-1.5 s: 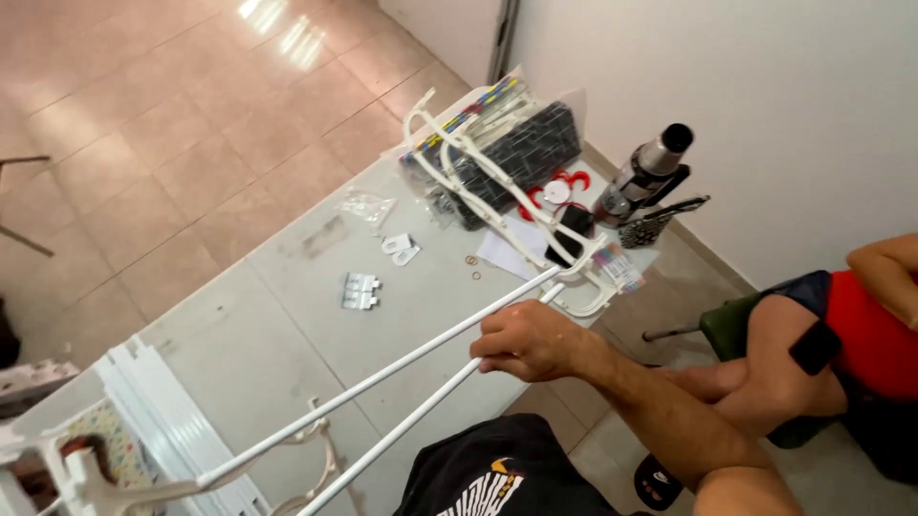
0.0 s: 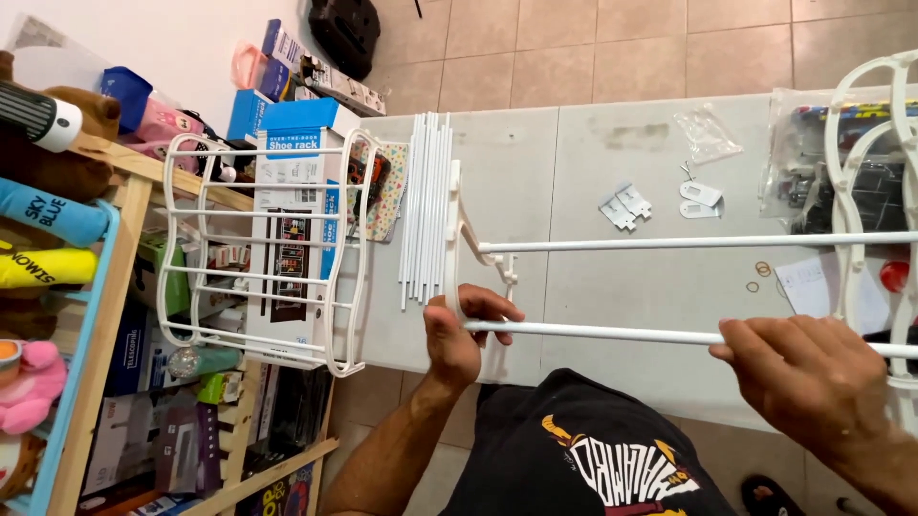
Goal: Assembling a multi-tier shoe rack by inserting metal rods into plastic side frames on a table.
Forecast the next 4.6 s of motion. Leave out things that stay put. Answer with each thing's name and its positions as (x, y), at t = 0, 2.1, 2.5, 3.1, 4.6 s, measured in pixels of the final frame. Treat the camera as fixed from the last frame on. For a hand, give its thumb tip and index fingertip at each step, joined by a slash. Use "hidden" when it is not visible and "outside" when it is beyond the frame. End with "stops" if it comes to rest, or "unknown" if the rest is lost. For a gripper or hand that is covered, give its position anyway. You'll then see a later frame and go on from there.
white plastic side frame: (466, 251) (407, 235) (310, 228) (305, 299) (305, 340)
white metal rod: (688, 338) (658, 202) (565, 180) (497, 309) (510, 364)
left hand: (435, 313)/(508, 313) (457, 284)/(460, 285) (373, 277)/(382, 283) (335, 345)/(353, 350) (337, 394)/(358, 385)

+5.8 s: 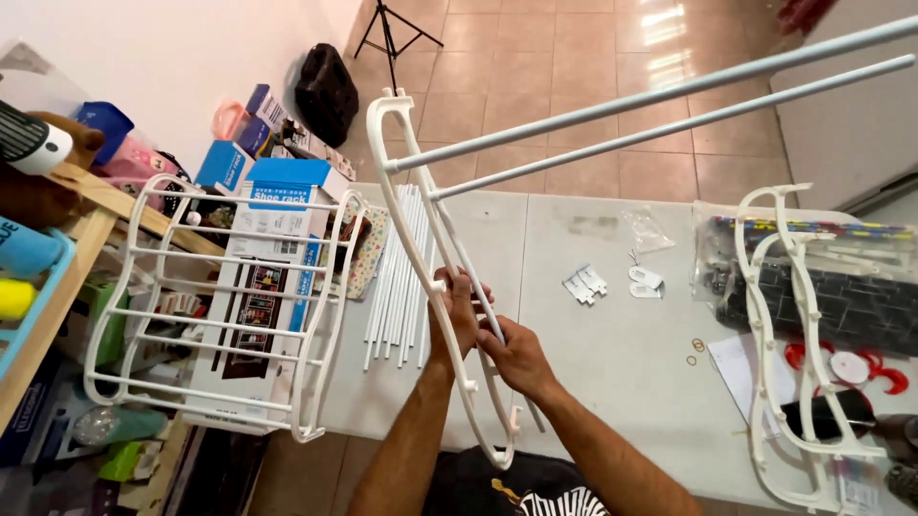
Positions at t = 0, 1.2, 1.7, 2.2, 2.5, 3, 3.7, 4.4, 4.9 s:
white plastic side frame: (438, 280) (393, 250) (380, 230) (334, 196) (351, 251) (356, 256) (342, 263) (261, 330) (49, 479)
white metal rod: (653, 95) (596, 121) (548, 151) (581, 167) (589, 191) (554, 191) (534, 213) (480, 156) (67, 251)
white metal rod: (491, 315) (607, 330) (596, 318) (565, 314) (614, 334) (590, 347) (573, 332) (508, 278) (312, 304)
white metal rod: hidden hidden hidden hidden hidden hidden hidden (398, 273) (425, 276)
left hand: (462, 274)/(468, 278) (371, 270)/(395, 285) (376, 281)/(405, 287) (359, 261)/(377, 280) (379, 279)/(405, 297) (366, 291)/(395, 308) (345, 301)/(394, 316) (289, 333)/(327, 342) (108, 462)/(154, 464)
right hand: (478, 330)/(474, 336) (628, 327)/(628, 330) (608, 328)/(618, 321) (591, 324)/(618, 321) (601, 336)/(619, 331) (598, 345)/(618, 352) (561, 327)/(588, 335) (508, 329)/(508, 332) (431, 349)/(419, 344)

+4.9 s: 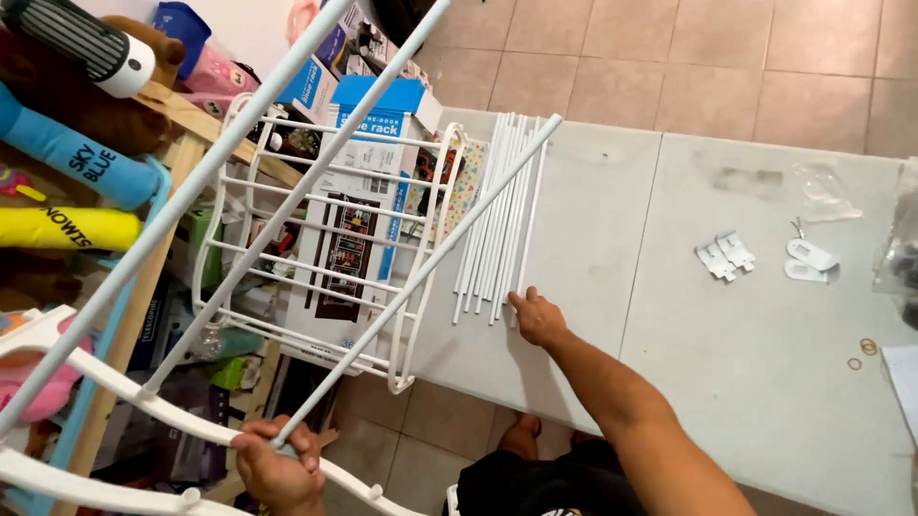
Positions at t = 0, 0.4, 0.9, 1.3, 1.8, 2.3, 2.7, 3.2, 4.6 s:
white plastic side frame: (186, 451) (181, 395) (367, 294) (467, 259) (483, 268) (493, 273) (492, 319) (491, 314) (489, 305)
white metal rod: (172, 208) (207, 157) (555, 18) outside (831, 57) (819, 110) (828, 238) (810, 209) (787, 226)
white metal rod: (423, 272) (443, 262) (690, 233) (765, 220) (776, 277) (796, 297) hidden hidden (752, 391)
white metal rod: (529, 229) (560, 251) (605, 266) (665, 287) (820, 340) (811, 335) (804, 363) (793, 365) (796, 365)
left hand: (237, 440)/(277, 435) (234, 393)/(271, 395) (391, 286)/(423, 296) (475, 249)/(500, 262) (497, 262)/(507, 277) (483, 277)/(524, 244) (481, 332)/(533, 277) (442, 292)/(544, 300) (452, 310)/(550, 296)
right hand: (533, 314)/(518, 305) (568, 309)/(569, 299) (857, 391)/(819, 378) outside outside (906, 355)/(907, 342) (893, 375)/(894, 364) outside (862, 367)/(881, 369)

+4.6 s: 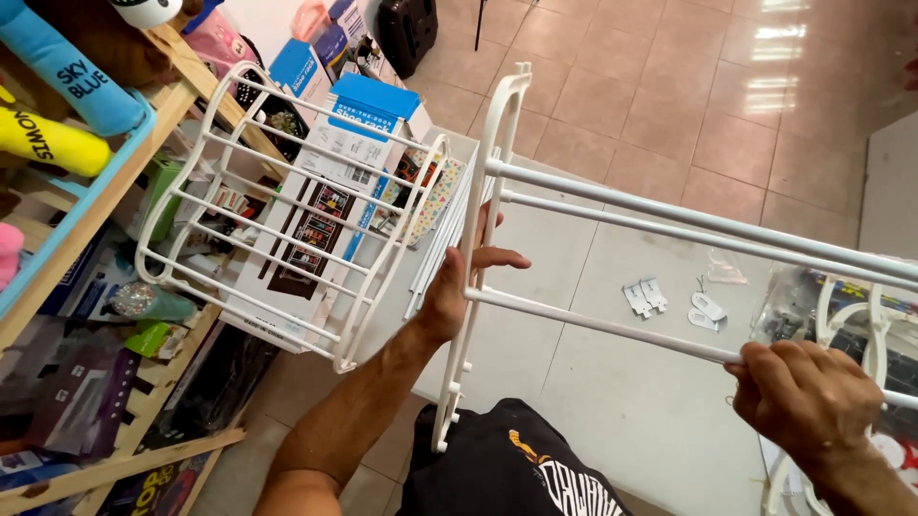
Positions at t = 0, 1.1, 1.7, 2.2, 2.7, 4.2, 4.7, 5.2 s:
white plastic side frame: (476, 258) (343, 260) (293, 170) hidden hidden hidden (395, 190) (445, 262)
white metal rod: (703, 219) (542, 142) outside outside outside (376, 13) outside (493, 66)
white metal rod: (667, 340) (575, 267) (502, 189) (471, 181) (438, 171) (426, 206) (683, 237) (671, 242)
white metal rod: (696, 348) (552, 268) (475, 168) (451, 154) (425, 139) (424, 190) (663, 219) (699, 209)
white metal rod: hidden hidden hidden hidden hidden (548, 273) (646, 366) (716, 428)
left hand: (448, 252)/(524, 263) (386, 305)/(401, 314) (353, 234)/(367, 236) unknown
right hand: (739, 354)/(751, 361) (664, 351)/(671, 356) (853, 233)/(893, 208) outside (833, 36)/outside (545, 316)/(542, 319) (709, 425)/(705, 402) (758, 447)/(770, 445)

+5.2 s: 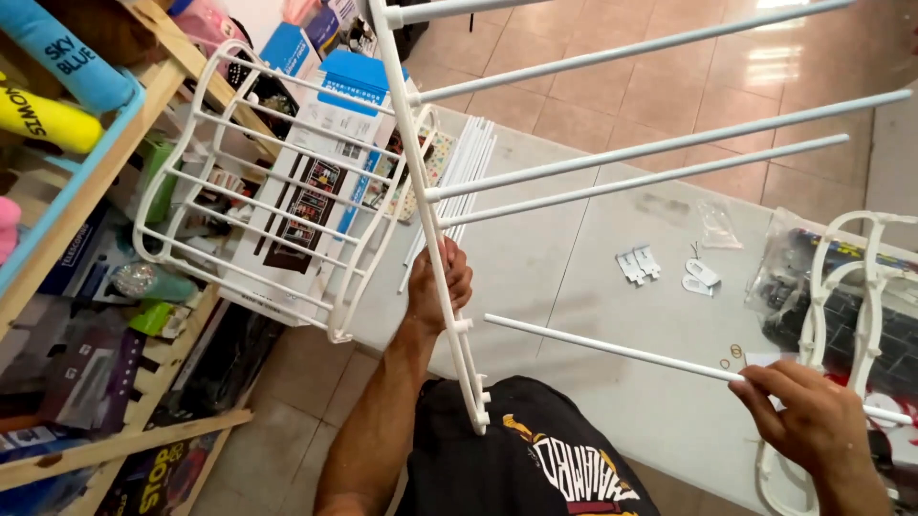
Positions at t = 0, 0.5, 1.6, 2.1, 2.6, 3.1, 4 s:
white plastic side frame: (427, 208) (450, 211) (432, 195) (431, 193) (449, 209) (456, 205) (441, 221)
white metal rod: (466, 6) (606, 21) hidden outside hidden hidden hidden
white metal rod: (645, 179) (555, 182) (691, 198) (694, 190) (678, 200) (681, 197) hidden
white metal rod: (671, 143) (596, 159) (677, 174) (680, 168) (670, 178) (673, 176) (665, 238)
white metal rod: (696, 368) (680, 371) (703, 364) (705, 366) (696, 342) (696, 336) (694, 351)
left hand: (444, 241)/(451, 263) (428, 262)/(434, 297) (452, 239)/(466, 273) (453, 237)/(466, 273) (457, 243)/(466, 280) (463, 245)/(479, 278) (451, 274)/(475, 303)
right hand: (735, 383)/(747, 382) (715, 384)/(722, 386) (751, 379)/(760, 378) (750, 382)/(758, 381) (759, 346)/(773, 350) (690, 350)/(711, 343) (676, 348)/(712, 367)

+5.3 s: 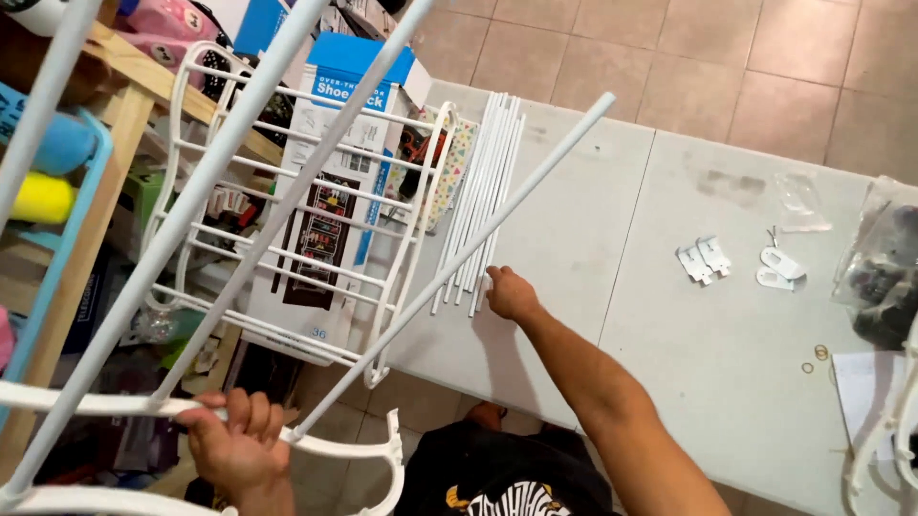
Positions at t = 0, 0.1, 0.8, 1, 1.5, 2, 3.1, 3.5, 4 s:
white plastic side frame: (186, 451) (181, 434) (346, 424) (343, 431) (165, 358) (428, 249) (554, 249) (562, 253) (612, 295)
white metal rod: (40, 107) (53, 81) (39, 77) (17, 47) outside outside (833, 104) (806, 108) outside
white metal rod: (294, 193) (286, 193) (256, 219) (236, 232) (409, 207) (731, 224) (760, 245) (726, 238) (829, 289)
white metal rod: (165, 244) (164, 229) (188, 199) (162, 214) (383, 196) (714, 208) (780, 247) (756, 237) (870, 324)
white metal rod: (456, 262) (434, 267) (403, 287) (391, 295) (522, 305) (756, 359) (773, 330) (716, 312) (773, 371)
white metal rod: hidden hidden (461, 208) (463, 211) (623, 262) outside (538, 393) (612, 359) (527, 326)
left hand: (181, 412)/(222, 408) (169, 405)/(213, 402) (147, 416)/(167, 400) (153, 427)/(175, 413) (266, 380)/(278, 374) (491, 306)/(511, 324) (572, 313)/(567, 325) (551, 303)/(557, 322) (586, 321)/(593, 288)
right hand: (490, 291)/(490, 273) (493, 285)/(484, 270) (443, 227)/(456, 233) (445, 223)/(455, 227) (615, 278)/(615, 270) outside (616, 441)/(633, 372) (689, 378)/(725, 401) (632, 375)/(644, 365)

